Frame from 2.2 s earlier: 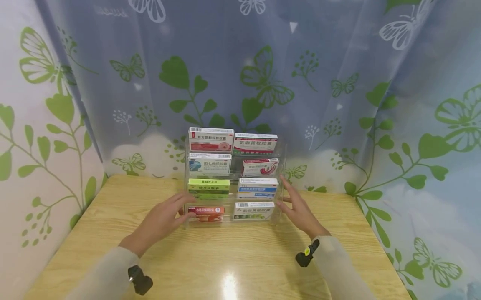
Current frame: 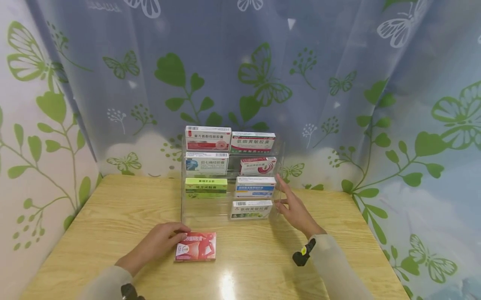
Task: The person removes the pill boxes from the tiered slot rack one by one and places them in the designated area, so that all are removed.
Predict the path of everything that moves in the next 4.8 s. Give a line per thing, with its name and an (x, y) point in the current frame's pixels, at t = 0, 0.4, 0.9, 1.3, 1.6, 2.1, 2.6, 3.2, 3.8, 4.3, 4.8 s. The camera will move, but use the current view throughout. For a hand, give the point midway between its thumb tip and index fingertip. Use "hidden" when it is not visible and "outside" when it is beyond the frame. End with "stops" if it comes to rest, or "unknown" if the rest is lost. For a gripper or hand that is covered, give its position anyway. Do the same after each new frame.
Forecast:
white pill box with green pictures: (252, 209) (252, 209) (252, 209) (252, 209) (252, 209) (252, 209) (253, 211) (246, 223) (239, 242) (236, 248) (236, 250)
left hand: (191, 230) (193, 229) (196, 220) (217, 208) (230, 202) (243, 204) (243, 205) (233, 212) (227, 226) (226, 231) (224, 237)

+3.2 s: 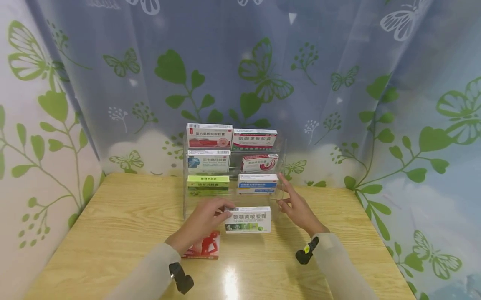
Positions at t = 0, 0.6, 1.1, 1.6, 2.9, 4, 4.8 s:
white pill box with green pictures: (248, 220) (241, 240) (239, 245) (239, 247) (235, 245) stops
lime green pill box: (208, 185) (208, 185) (208, 185) (208, 185) (211, 185) (236, 189) (267, 237)
left hand: (235, 209) (229, 224) (228, 228) (226, 234) (206, 179) (226, 183) (259, 221)

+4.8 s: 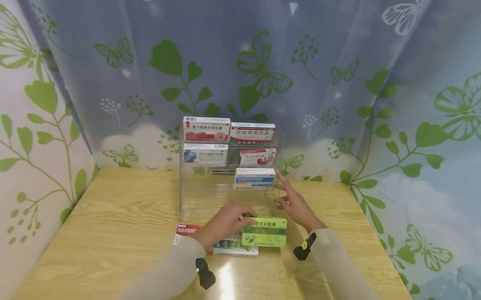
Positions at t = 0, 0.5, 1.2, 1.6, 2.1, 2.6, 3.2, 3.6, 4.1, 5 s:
red pill box: (187, 233) (187, 233) (187, 233) (187, 233) (187, 233) (187, 233) (197, 241) (197, 240) (190, 239) (190, 239)
white pill box with green pictures: (234, 246) (234, 246) (234, 246) (234, 246) (240, 238) (239, 239) (233, 240) stops
lime green pill box: (265, 232) (276, 239) stops
left hand: (256, 217) (264, 221) (265, 222) (260, 222) (256, 230) (251, 226) (210, 234) (212, 231) (192, 182) (189, 170)
right hand: (275, 183) (275, 183) (275, 183) (275, 183) (275, 183) (275, 183) (275, 184) (275, 184) (276, 177) (265, 164)

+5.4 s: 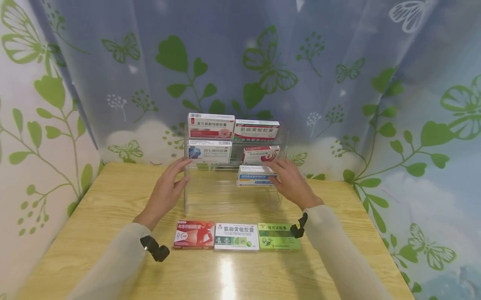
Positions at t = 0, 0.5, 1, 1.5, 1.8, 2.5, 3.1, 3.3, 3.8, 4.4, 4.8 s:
white and blue pill box with orange stripe: (257, 176) (259, 162) (310, 182) (325, 229) (321, 233) (313, 233) stops
white pill box with red swirl: (261, 154) (261, 154) (261, 154) (261, 154) (261, 154) (261, 154) (261, 154) (261, 154) (258, 157) (247, 147) (219, 219)
right hand: (265, 170) (275, 161) (319, 178) (327, 214) (323, 219) (316, 212) (286, 158) (273, 155) (267, 152) (259, 146) (231, 207)

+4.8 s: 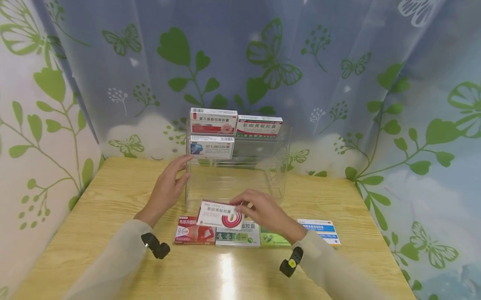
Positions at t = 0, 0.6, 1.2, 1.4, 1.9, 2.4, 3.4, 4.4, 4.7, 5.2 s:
white pill box with red swirl: (221, 216) (195, 261) (191, 257) stops
white pill box with blue head picture: (212, 148) (212, 148) (212, 148) (212, 148) (212, 148) (212, 148) (211, 148) (239, 177) (243, 223) (239, 257)
right hand: (233, 203) (208, 243) (204, 259) (203, 260) (202, 260) (209, 221) (226, 146) (259, 170) (260, 207) (256, 237)

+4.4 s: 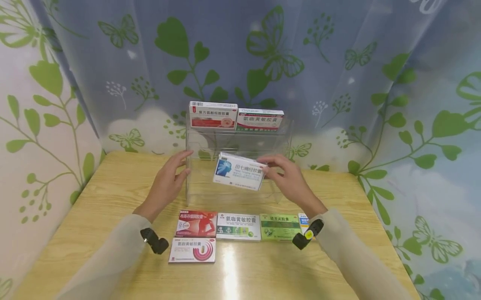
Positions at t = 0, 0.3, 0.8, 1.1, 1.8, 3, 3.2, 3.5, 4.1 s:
white pill box with blue head picture: (239, 172) (244, 218) (240, 252) stops
white pill box with red and green bands: (259, 121) (259, 121) (259, 121) (259, 121) (259, 121) (259, 121) (259, 121) (261, 116) (271, 108)
right hand: (259, 165) (261, 202) (257, 232) (255, 235) (253, 237) (275, 112) (274, 114) (275, 111) (291, 104)

